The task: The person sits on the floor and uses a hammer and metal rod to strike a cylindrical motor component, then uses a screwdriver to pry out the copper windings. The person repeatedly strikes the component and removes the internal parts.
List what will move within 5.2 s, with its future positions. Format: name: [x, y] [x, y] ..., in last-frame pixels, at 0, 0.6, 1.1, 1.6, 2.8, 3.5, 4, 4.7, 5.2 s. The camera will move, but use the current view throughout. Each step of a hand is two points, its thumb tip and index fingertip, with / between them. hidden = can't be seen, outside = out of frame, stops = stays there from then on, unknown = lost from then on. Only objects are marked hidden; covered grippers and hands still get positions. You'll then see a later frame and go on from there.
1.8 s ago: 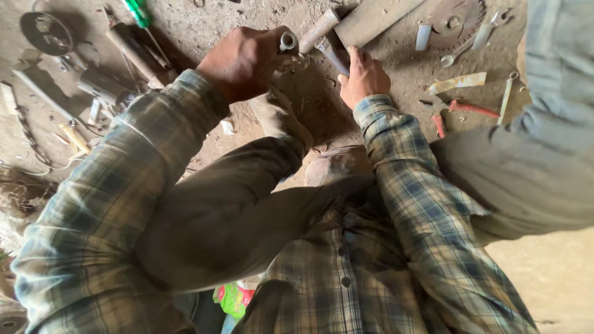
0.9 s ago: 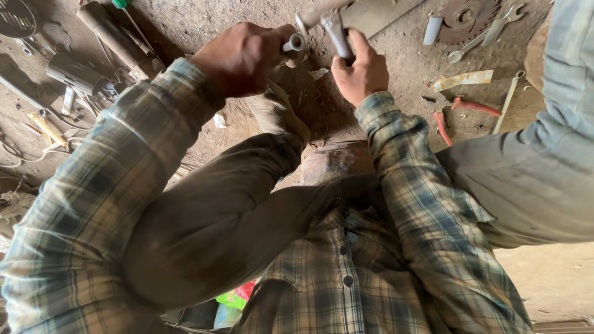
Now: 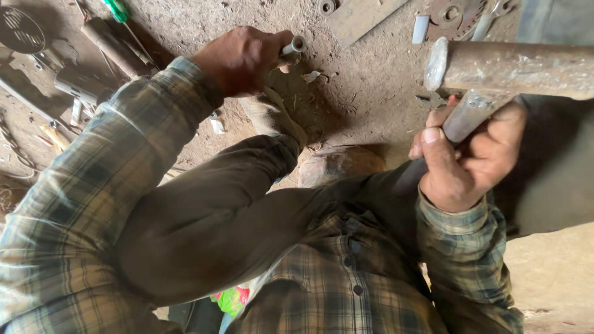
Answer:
metal hammer with cylindrical head: [483, 100] [445, 128] [470, 118] [386, 72] [411, 66] [399, 75] [397, 68] [396, 62] [439, 139]
metal rod with socket end and flat tip: [286, 50] [296, 66] [296, 58] [221, 15] [270, 100] [204, 14] [255, 13] [290, 47] [297, 61]
left hand: [275, 48]/[286, 41] [280, 58]/[288, 64] [286, 61]/[289, 55] [234, 1]/[235, 3] [277, 108]/[281, 95] [218, 14]/[223, 9] [253, 3]/outside [284, 37]/[287, 42] [291, 61]/[300, 53]
right hand: [434, 125]/[468, 106] [399, 137]/[427, 106] [411, 137]/[462, 90] [365, 103]/[403, 61] [384, 94]/[421, 53] [373, 103]/[404, 59] [373, 100]/[403, 60] [377, 98]/[408, 59] [374, 118]/[380, 93]

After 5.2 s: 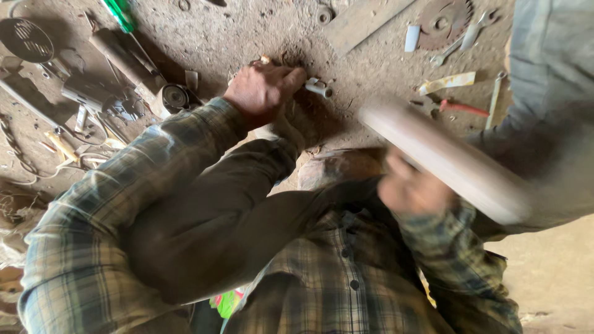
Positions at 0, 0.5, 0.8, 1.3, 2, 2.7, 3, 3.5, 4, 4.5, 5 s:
metal hammer with cylindrical head: [432, 162] [450, 171] [463, 145] [501, 172] [357, 86] [387, 84] [371, 70] stops
metal rod with socket end and flat tip: [302, 83] [296, 79] [294, 85] [282, 83] [275, 83] [310, 127] [298, 118] [369, 106] outside [457, 226] [491, 260]
cylindrical motor stator with copper windings: [267, 63] [267, 63] [267, 63] [267, 63] [267, 63] [267, 63] [267, 63] [267, 63] [374, 226] [330, 247] [343, 241]
left hand: [296, 83]/[304, 76] [287, 79]/[296, 71] [286, 77]/[287, 81] [278, 84]/[283, 75] [271, 87]/[276, 74] [304, 159]/[321, 155] [301, 112]/[315, 101] [290, 117]/[322, 58] [329, 266]/[385, 260] outside/[304, 290] [322, 317]/[328, 265]
right hand: [372, 140]/[378, 118] [379, 162]/[397, 131] [429, 169]/[435, 133] [426, 182]/[423, 137] [353, 106]/[355, 84] [382, 88]/[388, 58] [316, 123]/[322, 84] [356, 83]/[347, 88] unknown

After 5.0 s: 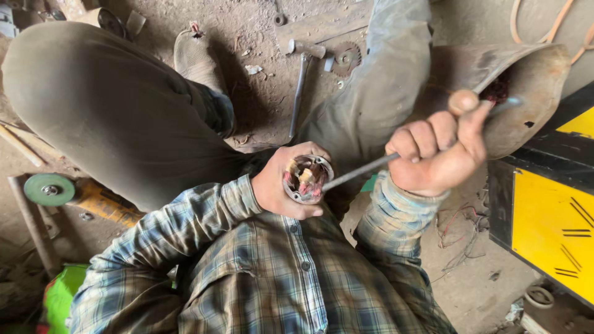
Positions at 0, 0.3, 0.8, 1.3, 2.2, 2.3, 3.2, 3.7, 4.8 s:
metal rod with socket end and flat tip: [418, 147] [447, 150] [492, 260] [444, 259] [430, 226] [434, 228] [430, 233] [460, 205] [437, 22]
cylindrical motor stator with copper windings: [307, 178] [273, 169] [278, 169] [274, 175] [278, 178] [279, 177] [284, 189] [288, 142] [208, 20]
left hand: [316, 214]/[329, 167] [291, 216]/[304, 159] [290, 212]/[308, 162] [296, 215]/[307, 164] [300, 211]/[312, 164] [303, 210]/[312, 164] [313, 204]/[308, 166] [301, 169]/[289, 126] [205, 1]/outside
right hand: [487, 110]/[467, 120] [520, 136]/[507, 143] outside/[580, 295] outside/[500, 301] [547, 288]/[478, 273] [558, 285]/[486, 272] [505, 259]/[517, 268] [562, 277]/[582, 268] [433, 4]/outside

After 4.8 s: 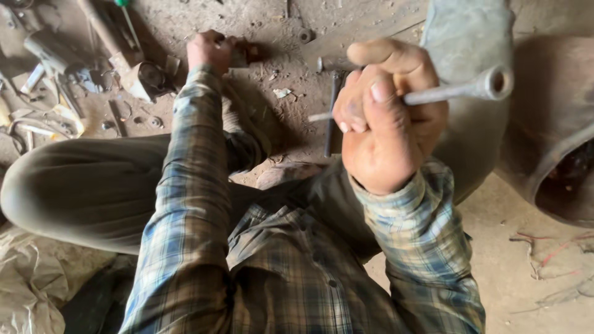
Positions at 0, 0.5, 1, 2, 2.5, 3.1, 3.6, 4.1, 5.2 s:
metal hammer with cylindrical head: [336, 83] [336, 83] [336, 83] [339, 70] [343, 70] [343, 73] [342, 78] [357, 79] hidden
metal rod with socket end and flat tip: [399, 100] [330, 54] [279, 33] [261, 51] [264, 44] [268, 38] [256, 45] [230, 29] [270, 36]
cylindrical motor stator with copper windings: [238, 53] hidden hidden [259, 36] stops
left hand: [230, 38]/[218, 37] [279, 73]/[282, 39] [274, 52]/[281, 42] [256, 43]/[268, 39] [259, 39]/[268, 38] [265, 43]/[270, 37] [254, 50]/[260, 52] [247, 38]/[254, 37] [276, 41]/[280, 46]
right hand: [382, 80]/[361, 58] [321, 51]/[316, 71] [323, 27]/[333, 28] [329, 83]/[344, 72] [333, 63]/[338, 64] [353, 69]/[358, 49] [342, 89]/[352, 70] [345, 89]/[366, 64] [380, 67]/[388, 59]

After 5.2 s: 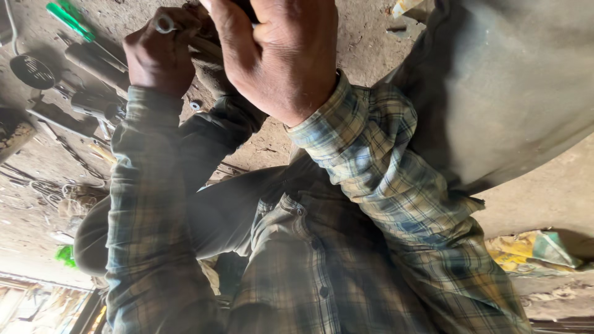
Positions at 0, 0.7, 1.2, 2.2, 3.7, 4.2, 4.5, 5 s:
metal hammer with cylindrical head: hidden [194, 8] [128, 53] [176, 0] [219, 53] [229, 148] [266, 162] [270, 148]
metal rod with socket end and flat tip: [171, 24] [178, 41] [170, 41] [155, 39] [218, 73] [222, 64] [230, 74] [228, 70]
left hand: [182, 24]/[189, 28] [179, 30]/[192, 28] [179, 27]/[173, 19] [171, 24]/[179, 26] [227, 79]/[230, 71] [236, 72]/[236, 64] [240, 83]/[241, 74] [233, 74]/[235, 66]
right hand: outside [186, 13]/outside [192, 43]/[132, 18] [214, 13]/outside [236, 49]/[236, 17] [240, 118]/[239, 108] [282, 153]/[270, 138] [266, 140]/[275, 124]

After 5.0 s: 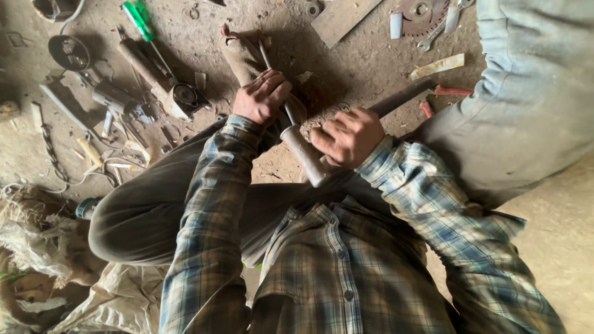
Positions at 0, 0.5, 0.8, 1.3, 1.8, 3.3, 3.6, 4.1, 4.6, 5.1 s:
metal hammer with cylindrical head: [325, 147] [337, 163] [336, 153] [331, 126] [347, 151] [363, 39] stops
metal rod with socket end and flat tip: [278, 85] [278, 81] [277, 77] [276, 74] [276, 73] [331, 112] [340, 81] [320, 85] [453, 132] [317, 227]
cylindrical motor stator with copper windings: [265, 41] [265, 41] [265, 41] [265, 41] [265, 41] [265, 41] [265, 41] [271, 51] [313, 145] [349, 210]
left hand: [279, 90]/[286, 83] [281, 87]/[288, 81] [279, 84]/[285, 78] [276, 84]/[283, 72] [272, 83]/[280, 69] [324, 111]/[340, 108] [228, 47]/[222, 26] [286, 60]/[259, 50] [325, 182]/[294, 122] [337, 233]/[308, 200]
right hand: [312, 143]/[318, 132] [319, 163]/[323, 147] [324, 161]/[327, 139] [329, 133]/[334, 119] [320, 144]/[327, 135] [319, 91]/[316, 68] [342, 88]/[339, 70] [317, 96]/[315, 71] [421, 158]/[439, 109] [313, 246]/[311, 218]

